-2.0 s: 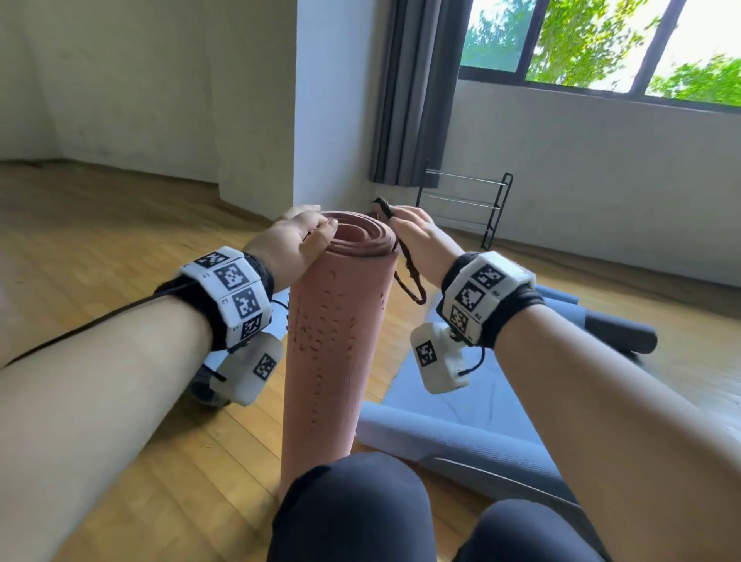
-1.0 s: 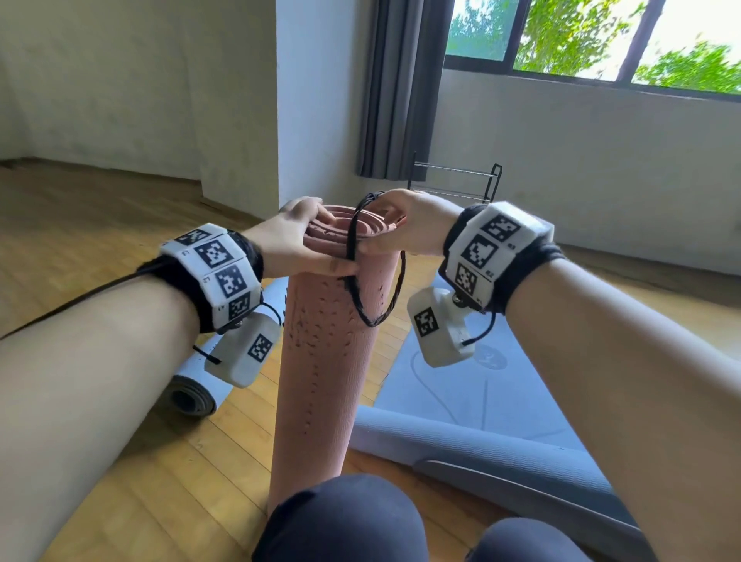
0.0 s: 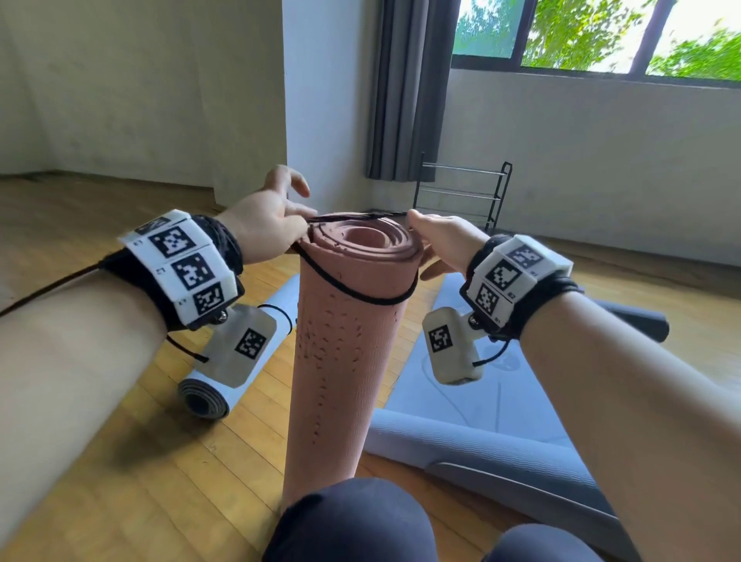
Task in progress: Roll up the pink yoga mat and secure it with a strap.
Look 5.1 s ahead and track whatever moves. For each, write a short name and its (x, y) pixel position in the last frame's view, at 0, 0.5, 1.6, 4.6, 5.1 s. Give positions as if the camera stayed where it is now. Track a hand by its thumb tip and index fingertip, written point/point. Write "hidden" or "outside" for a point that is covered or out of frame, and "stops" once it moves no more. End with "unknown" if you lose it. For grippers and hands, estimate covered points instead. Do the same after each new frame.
pink yoga mat: (340, 371) (345, 369) (372, 353) (391, 339) (387, 341)
black elastic strap: (359, 295) (368, 308) (397, 291) (394, 362) (387, 367)
left hand: (296, 222)/(305, 198) (290, 228)/(312, 212) (371, 227)/(346, 207) (391, 329)/(356, 284) (385, 333)/(347, 287)
right hand: (407, 214)/(401, 240) (412, 205)/(406, 250) (454, 227)/(418, 238) (446, 301)/(429, 316) (438, 297)/(418, 315)

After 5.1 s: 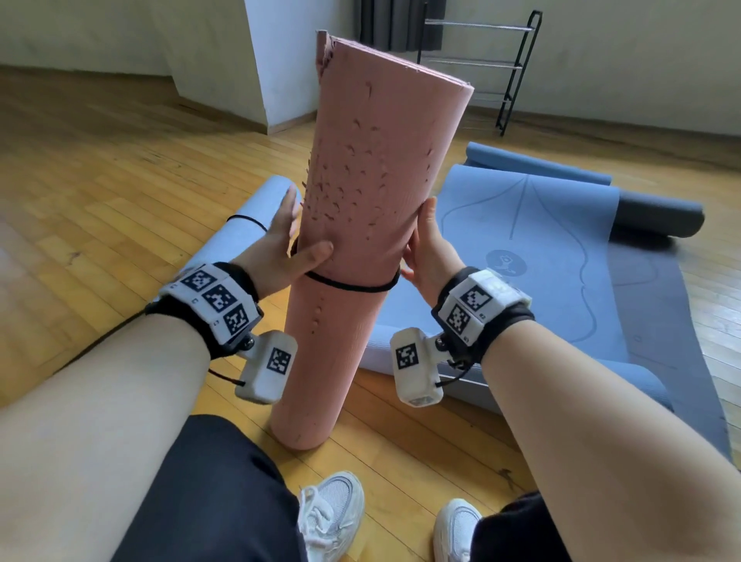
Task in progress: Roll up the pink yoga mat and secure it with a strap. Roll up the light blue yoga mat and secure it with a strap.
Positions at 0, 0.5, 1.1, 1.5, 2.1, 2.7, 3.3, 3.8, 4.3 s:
pink yoga mat: (353, 255) (352, 253) (319, 254) (301, 256) (291, 251) (308, 267) (310, 279) (306, 259) (312, 247)
black elastic strap: (353, 287) (353, 285) (315, 287) (295, 300) (284, 285) (300, 230) (302, 247) (304, 231) (315, 221)
left hand: (337, 246)/(297, 185) (337, 264)/(303, 201) (316, 265)/(271, 214) (293, 285)/(247, 227) (288, 307)/(237, 258) (304, 338)/(271, 307) (289, 398)/(287, 326) (272, 341)/(270, 312) (274, 309)/(269, 299)
right hand: (419, 192)/(398, 218) (417, 210)/(411, 223) (319, 255)/(364, 213) (315, 282)/(369, 226) (302, 314)/(353, 250) (313, 326)/(337, 286) (313, 374)/(338, 338) (306, 345)/(316, 330) (309, 321)/(318, 308)

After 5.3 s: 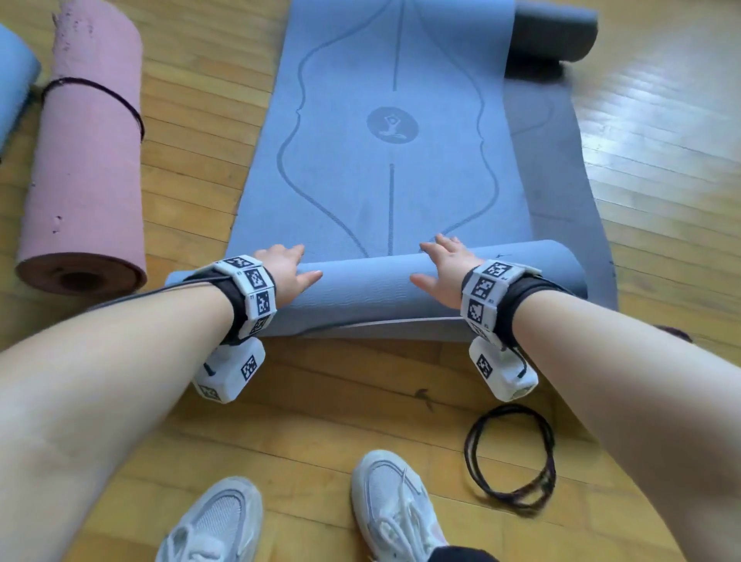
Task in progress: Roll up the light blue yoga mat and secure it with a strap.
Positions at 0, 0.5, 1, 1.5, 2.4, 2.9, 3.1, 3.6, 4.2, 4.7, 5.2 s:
light blue yoga mat with line pattern: (391, 151) (390, 162) (386, 223) (386, 250) (386, 276) stops
left hand: (319, 270)/(297, 249) (331, 344)/(321, 313) (311, 434)/(318, 395) (321, 446)/(316, 433) (325, 499)/(369, 458) (316, 507)/(361, 500) (319, 472)/(370, 444) (318, 507)/(362, 437) (310, 486)/(337, 447) (318, 441)/(345, 418) (317, 445)/(336, 405)
right hand: (412, 274)/(423, 241) (422, 352)/(423, 312) (435, 426)/(418, 405) (430, 445)/(423, 420) (462, 484)/(443, 482) (463, 491)/(448, 486) (461, 469)/(449, 465) (463, 522)/(445, 461) (454, 495)/(438, 453) (449, 448)/(435, 432) (435, 450)/(445, 416)

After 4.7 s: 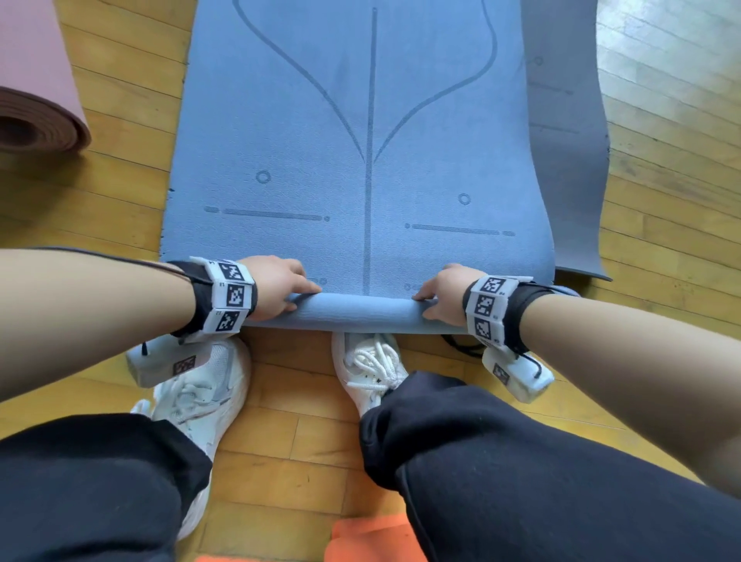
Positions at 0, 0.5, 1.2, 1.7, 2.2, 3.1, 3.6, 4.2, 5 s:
light blue yoga mat with line pattern: (366, 160) (367, 154) (374, 142) (380, 130) (372, 106) (373, 105) (370, 93) (372, 87) (369, 61)
left hand: (298, 301)/(325, 284) (298, 305)/(316, 272) (284, 273)/(299, 254) (274, 288)/(300, 241) (273, 253)/(305, 227) (287, 247)/(298, 205) (288, 219)/(304, 196) (298, 215)/(308, 176) (295, 175)/(295, 164)
right hand: (422, 307)/(410, 296) (409, 308)/(420, 281) (427, 299)/(420, 272) (433, 269)/(419, 256) (420, 284)/(416, 244) (434, 233)/(425, 206) (416, 235)/(419, 207) (415, 209)/(421, 196) (364, 183)/(378, 173)

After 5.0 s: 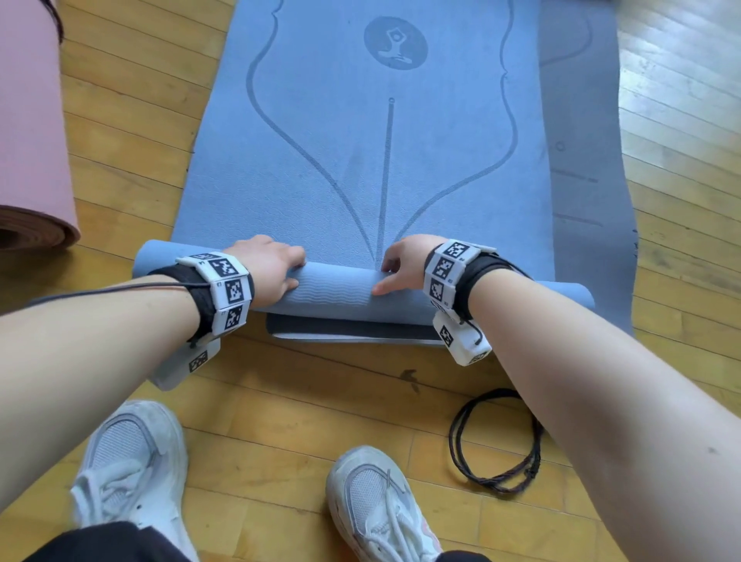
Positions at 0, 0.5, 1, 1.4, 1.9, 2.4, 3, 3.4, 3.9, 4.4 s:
light blue yoga mat with line pattern: (382, 162) (380, 166) (377, 147) (377, 145) (377, 144) (379, 141) (400, 156) (402, 152) (397, 155) (405, 145)
left hand: (296, 277)/(298, 261) (305, 310)/(312, 248) (304, 256)/(301, 230) (312, 265)/(298, 238) (310, 243)/(293, 230) (277, 270)/(317, 216) (310, 301)/(352, 243) (329, 304)/(342, 230) (334, 316)/(341, 224) (339, 280)/(338, 210)
right hand: (372, 288)/(388, 271) (375, 256)/(397, 271) (377, 238)/(393, 246) (388, 238)/(400, 248) (383, 262)/(397, 236) (384, 277)/(397, 229) (411, 273)/(425, 237) (408, 246)/(423, 225) (410, 164)/(424, 142) (422, 244)/(431, 216)

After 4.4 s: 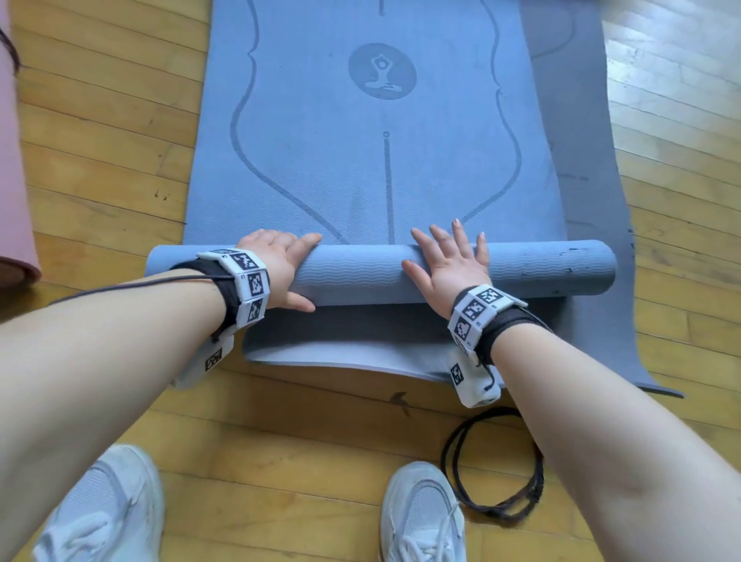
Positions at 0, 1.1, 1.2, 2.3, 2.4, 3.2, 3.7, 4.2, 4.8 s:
light blue yoga mat with line pattern: (380, 158) (375, 151) (375, 152) (379, 148) (377, 145) (376, 131) (378, 142) (387, 163) (384, 159)
left hand: (319, 304)/(315, 229) (269, 276)/(315, 225) (274, 278)/(314, 222) (337, 279)/(333, 209) (337, 273)/(333, 201) (305, 261)/(315, 177) (297, 266)/(326, 207) (322, 303)/(335, 233) (346, 278)/(336, 217)
right hand: (404, 260)/(413, 229) (399, 253)/(417, 231) (398, 249)/(416, 227) (400, 232)/(421, 198) (405, 232)/(424, 195) (399, 236)/(427, 182) (442, 266)/(434, 215) (407, 285)/(432, 236) (417, 242)/(432, 216)

